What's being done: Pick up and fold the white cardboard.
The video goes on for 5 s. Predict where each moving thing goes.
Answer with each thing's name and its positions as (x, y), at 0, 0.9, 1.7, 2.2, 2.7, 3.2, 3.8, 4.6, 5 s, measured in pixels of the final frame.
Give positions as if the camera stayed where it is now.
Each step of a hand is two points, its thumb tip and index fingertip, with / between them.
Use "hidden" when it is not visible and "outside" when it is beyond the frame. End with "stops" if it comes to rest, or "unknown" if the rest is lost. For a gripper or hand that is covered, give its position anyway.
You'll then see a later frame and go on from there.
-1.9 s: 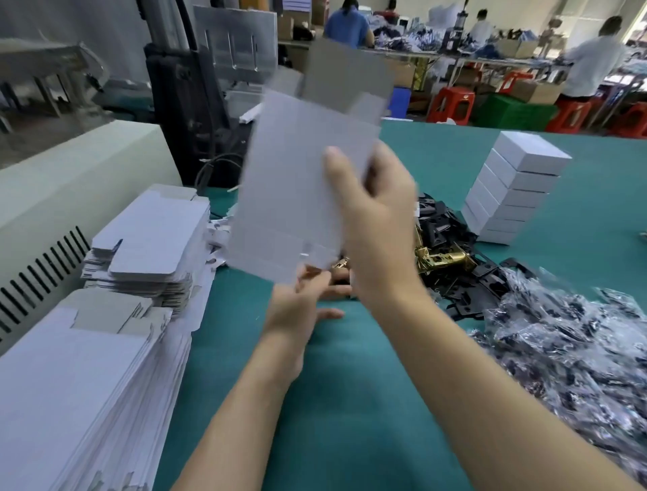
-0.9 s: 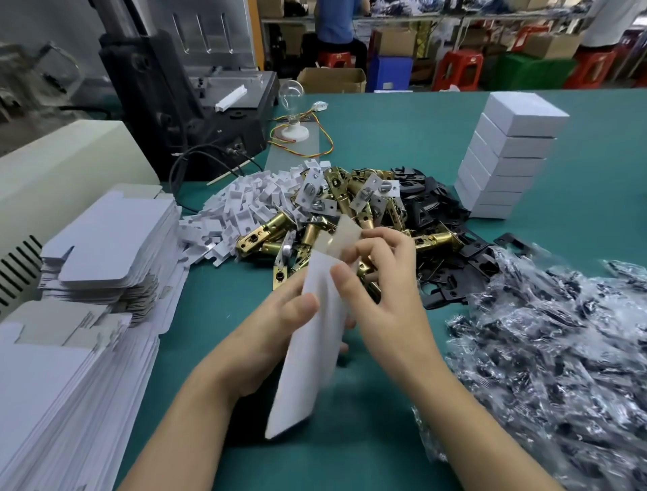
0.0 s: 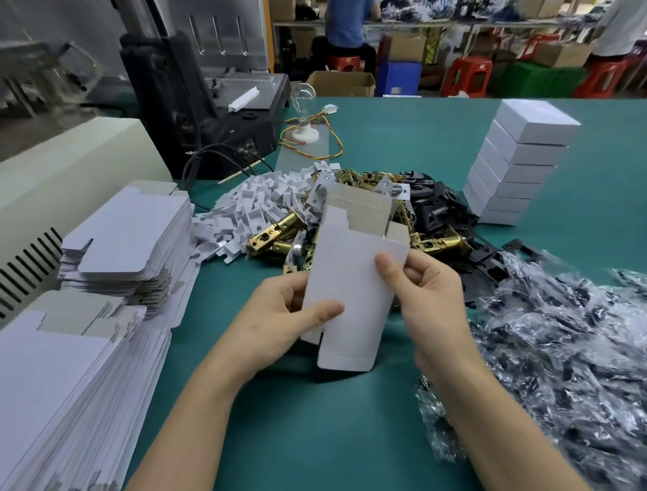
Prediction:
white cardboard box: (353, 285) (348, 280) (354, 306) (354, 318) (363, 332) (360, 345) (360, 353) (359, 360) (371, 360)
left hand: (341, 300)/(345, 285) (333, 276)/(297, 207) (335, 273)/(321, 223) (325, 267)/(333, 262) (327, 273)/(333, 235) (331, 271)/(338, 278) (329, 277)/(339, 269) (336, 280)/(336, 283) (334, 282)/(348, 279)
right hand: (378, 253)/(370, 251) (364, 259)/(378, 210) (359, 268)/(366, 238) (362, 260)/(356, 264) (358, 265)/(358, 260) (348, 266)/(340, 266) (346, 276)/(339, 268) (340, 285)/(332, 279) (357, 275)/(349, 279)

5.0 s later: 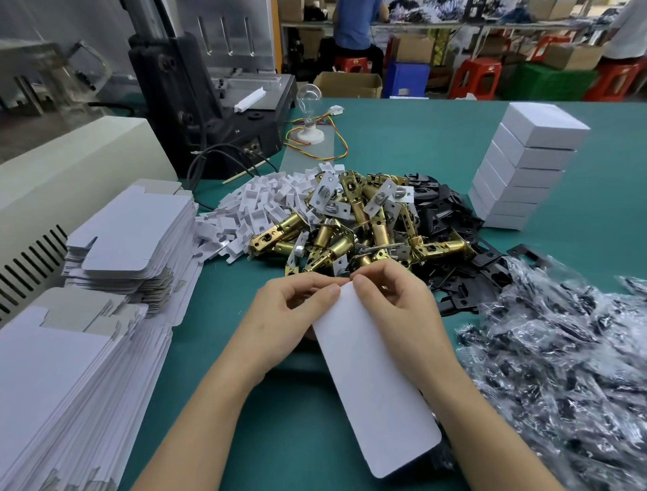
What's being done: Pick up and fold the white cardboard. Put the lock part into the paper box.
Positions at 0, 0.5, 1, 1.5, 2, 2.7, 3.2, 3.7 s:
white cardboard box: (370, 364) (377, 354) (368, 359) (301, 309) (327, 280) (357, 305) (357, 306) (353, 302)
left hand: (335, 285)/(349, 282) (334, 282)/(343, 278) (338, 282)/(349, 282) (302, 280)/(310, 284) (297, 280)/(308, 298) (351, 321)/(328, 291) (350, 322)/(326, 295) (351, 314)/(326, 295)
right hand: (358, 278)/(350, 282) (375, 266)/(371, 280) (368, 268)/(366, 288) (373, 265)/(358, 256) (333, 301)/(335, 277) (386, 276)/(392, 256) (380, 276)/(384, 251) (454, 206)/(480, 185)

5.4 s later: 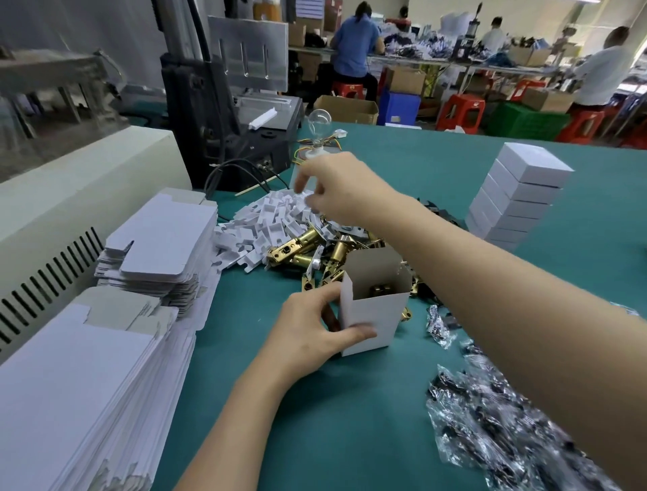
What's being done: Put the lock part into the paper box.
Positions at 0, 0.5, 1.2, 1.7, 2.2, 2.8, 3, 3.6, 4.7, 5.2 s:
white cardboard box: (374, 309) (374, 306) (375, 303) (367, 302) (363, 308) (364, 300) (369, 302) (374, 305) (374, 305) (371, 310)
white plastic lock part: hidden hidden (283, 142) (383, 224) (356, 267) hidden hidden hidden hidden hidden
black strike plate: hidden hidden hidden hidden hidden hidden hidden hidden (473, 281) (379, 272)

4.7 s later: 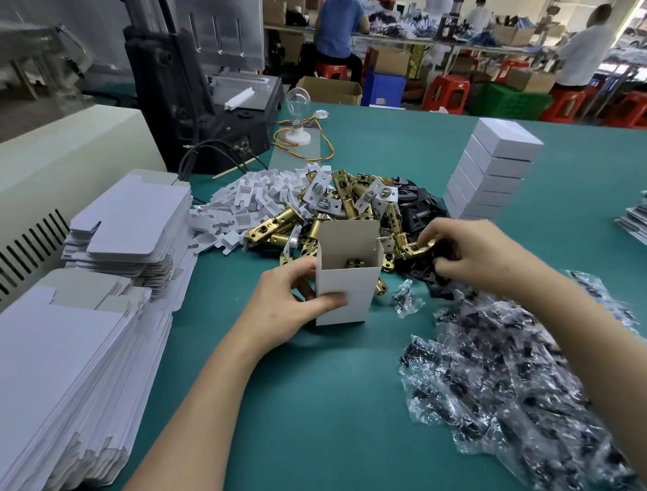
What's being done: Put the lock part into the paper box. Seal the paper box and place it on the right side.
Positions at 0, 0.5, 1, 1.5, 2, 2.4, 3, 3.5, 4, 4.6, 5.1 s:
black strike plate: (445, 253) (349, 243) (336, 257) hidden hidden hidden hidden hidden hidden hidden hidden
small clear bag of screws: (406, 299) (406, 299) (406, 299) (406, 299) (403, 292) (377, 220) hidden hidden hidden hidden hidden
left hand: (343, 295)/(343, 272) (344, 296)/(340, 275) (343, 295)/(341, 277) (343, 300)/(343, 273) (343, 299)/(343, 272) (341, 296)/(332, 254) (337, 274)/(312, 233) (336, 272)/(328, 239) (322, 250)/(329, 250) (331, 261)/(342, 252) (338, 262)/(338, 247)
right hand: (436, 260)/(419, 248) (350, 236)/(345, 224) (341, 237)/(326, 236) (409, 201)/(397, 198) (394, 303)/(396, 286) (386, 218)/(394, 209) (344, 242)/(337, 243) (379, 243)/(376, 244) (370, 250)/(364, 260) (370, 249)/(360, 250) (380, 246)/(371, 242)

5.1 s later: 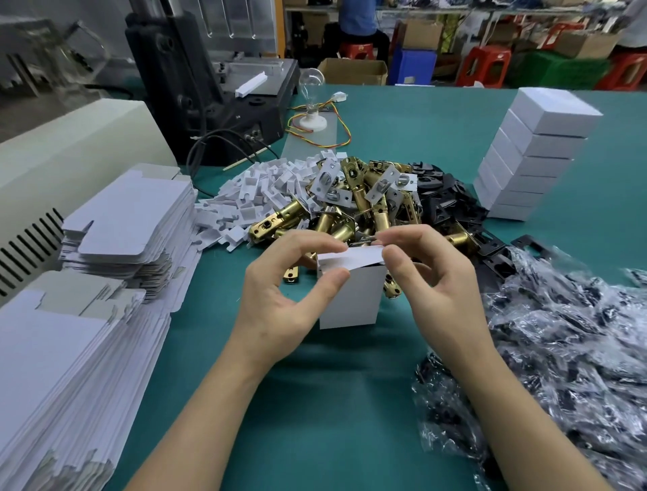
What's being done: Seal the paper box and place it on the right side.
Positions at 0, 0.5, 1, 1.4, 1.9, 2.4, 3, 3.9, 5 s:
white cardboard box: (351, 288) (350, 289) (350, 289) (349, 290) (349, 290) (349, 289) (348, 289) (349, 283) (564, 48)
left hand: (339, 265)/(339, 247) (327, 260)/(343, 248) (326, 254)/(341, 244) (340, 260)/(343, 248) (339, 264)/(345, 256) (340, 273)/(343, 256) (340, 278)/(341, 262) (338, 299)/(337, 254) (323, 252)/(344, 252)
right hand: (387, 247)/(378, 241) (375, 253)/(368, 248) (375, 252)/(369, 248) (374, 261)/(368, 253) (368, 272)/(360, 258) (369, 275)/(362, 265) (370, 270)/(363, 268) (356, 280)/(368, 231) (552, 62)/(590, 45)

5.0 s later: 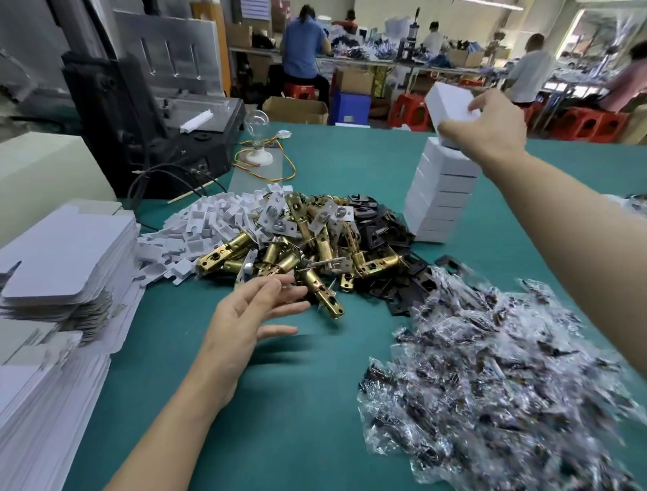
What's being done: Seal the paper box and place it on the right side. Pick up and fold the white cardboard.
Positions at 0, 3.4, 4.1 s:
white cardboard box: (453, 111) (441, 143) (441, 143)
flat white cardboard box blank: (63, 249) (146, 157) (271, 330)
left hand: (270, 280)/(290, 278) (244, 282)/(250, 276) (267, 298)/(313, 295)
right hand: (444, 123)/(469, 111) (200, 115)/(223, 63) (297, 276)/(305, 252)

